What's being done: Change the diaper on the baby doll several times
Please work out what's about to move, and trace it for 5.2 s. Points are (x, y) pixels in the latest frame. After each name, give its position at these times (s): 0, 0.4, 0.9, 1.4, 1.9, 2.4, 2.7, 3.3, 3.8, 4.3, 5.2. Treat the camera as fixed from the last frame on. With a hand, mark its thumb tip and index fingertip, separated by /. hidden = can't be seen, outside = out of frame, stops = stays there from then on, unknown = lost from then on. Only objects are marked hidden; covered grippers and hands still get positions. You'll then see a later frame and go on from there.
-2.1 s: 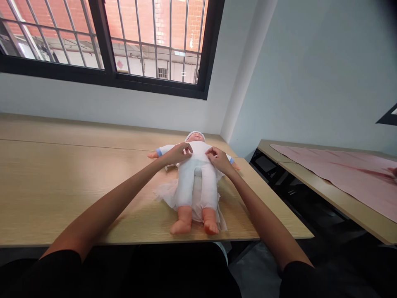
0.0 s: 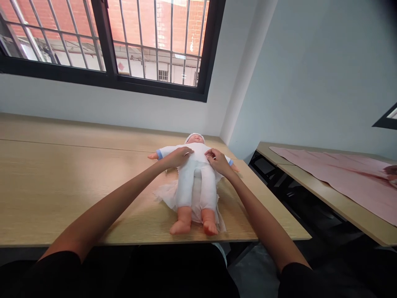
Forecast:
left hand: (187, 155)/(194, 155) (186, 157)/(189, 164) (188, 154)/(194, 155) (189, 157)/(191, 164) (190, 155)/(196, 157) (192, 156)/(195, 163) (190, 155)/(198, 154) (192, 156)/(196, 163) (188, 153)/(195, 156) (194, 159)/(197, 165) (188, 154)/(192, 160)
right hand: (208, 157)/(205, 156) (209, 159)/(207, 164) (208, 158)/(203, 154) (207, 160)/(203, 165) (205, 158)/(198, 156) (206, 159)/(201, 164) (208, 157)/(201, 153) (208, 158)/(204, 164) (208, 156)/(200, 154) (205, 159)/(198, 164) (208, 157)/(203, 161)

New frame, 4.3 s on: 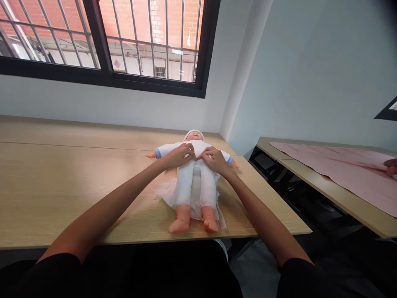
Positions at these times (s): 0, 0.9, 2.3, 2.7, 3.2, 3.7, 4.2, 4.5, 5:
left hand: (192, 156)/(196, 162) (187, 152)/(191, 158) (191, 159)/(191, 157) (193, 161)/(186, 160) (198, 159)/(197, 146) (197, 160)/(198, 152) (197, 160)/(192, 160) (196, 161)/(188, 161) (193, 155)/(193, 152)
right hand: (204, 156)/(197, 162) (207, 154)/(202, 158) (206, 148)/(206, 157) (204, 154)/(212, 162) (206, 152)/(202, 149) (206, 154)/(202, 152) (208, 155)/(205, 158) (207, 157)/(204, 162) (207, 154)/(202, 150)

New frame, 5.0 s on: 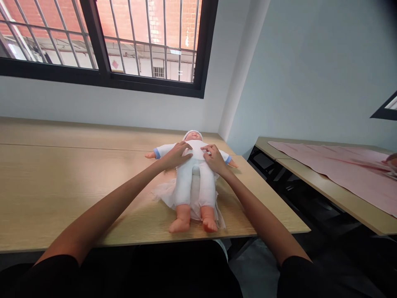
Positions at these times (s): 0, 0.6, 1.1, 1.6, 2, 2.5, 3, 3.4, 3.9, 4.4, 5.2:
left hand: (192, 155)/(192, 152) (186, 153)/(189, 157) (186, 155)/(185, 160) (189, 155)/(196, 153) (190, 155)/(191, 160) (190, 158)/(189, 164) (191, 155)/(197, 154) (191, 158)/(194, 164) (192, 152)/(196, 150) (194, 157)/(195, 148) (193, 153)/(190, 157)
right hand: (206, 154)/(201, 150) (205, 154)/(203, 157) (202, 148)/(203, 161) (205, 154)/(198, 152) (205, 155)/(200, 159) (203, 159)/(199, 164) (204, 155)/(197, 154) (202, 158)/(198, 164) (204, 153)/(199, 148) (199, 154)/(199, 146) (204, 152)/(199, 152)

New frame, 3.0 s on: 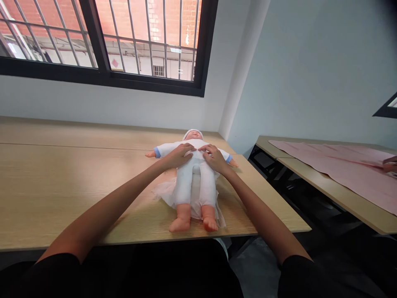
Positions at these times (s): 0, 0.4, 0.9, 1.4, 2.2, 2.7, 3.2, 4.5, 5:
left hand: (191, 154)/(197, 152) (191, 156)/(194, 163) (192, 151)/(196, 149) (194, 155)/(195, 147) (193, 152)/(190, 156) (191, 153)/(187, 159) (194, 157)/(182, 158) unknown
right hand: (204, 154)/(197, 152) (202, 157)/(198, 163) (204, 151)/(199, 146) (199, 152)/(199, 145) (204, 151)/(199, 151) (205, 150)/(203, 158) (198, 155)/(206, 166) (202, 151)/(199, 151) (200, 152)/(206, 157)

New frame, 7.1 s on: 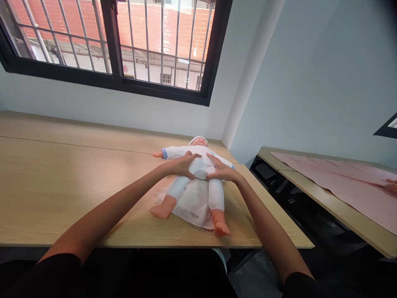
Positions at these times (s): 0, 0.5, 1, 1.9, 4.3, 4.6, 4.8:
white disposable diaper: (194, 202) (194, 202) (195, 203) (202, 176) (204, 168) stops
left hand: (194, 179)/(202, 157) (193, 182)/(201, 159) (190, 182)/(199, 158) (191, 175)/(198, 164) (194, 159)/(184, 164) (188, 158)/(182, 160) (197, 153)/(197, 149)
right hand: (206, 177)/(207, 153) (217, 197)/(203, 171) (217, 194)/(200, 190) (217, 178)/(211, 178) (216, 161)/(217, 163) stops

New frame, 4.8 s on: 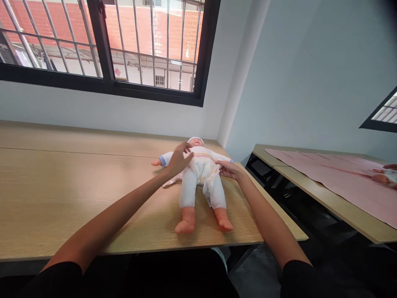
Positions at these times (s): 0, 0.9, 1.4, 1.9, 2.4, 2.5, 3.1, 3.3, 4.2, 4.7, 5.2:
left hand: (192, 154)/(192, 150) (210, 174)/(215, 177) (205, 189)/(217, 181) (205, 178)/(216, 178) (206, 174)/(211, 175) (206, 174)/(210, 176) (209, 180)/(216, 179) unknown
right hand: (213, 163)/(213, 164) (220, 191)/(221, 192) (216, 172)/(215, 177) (216, 169)/(216, 172) (221, 181)/(226, 182) (221, 183)/(225, 184) (222, 171)/(222, 168) (222, 170)/(224, 168) (213, 157)/(218, 156) (210, 156)/(213, 156) (223, 149)/(221, 152)

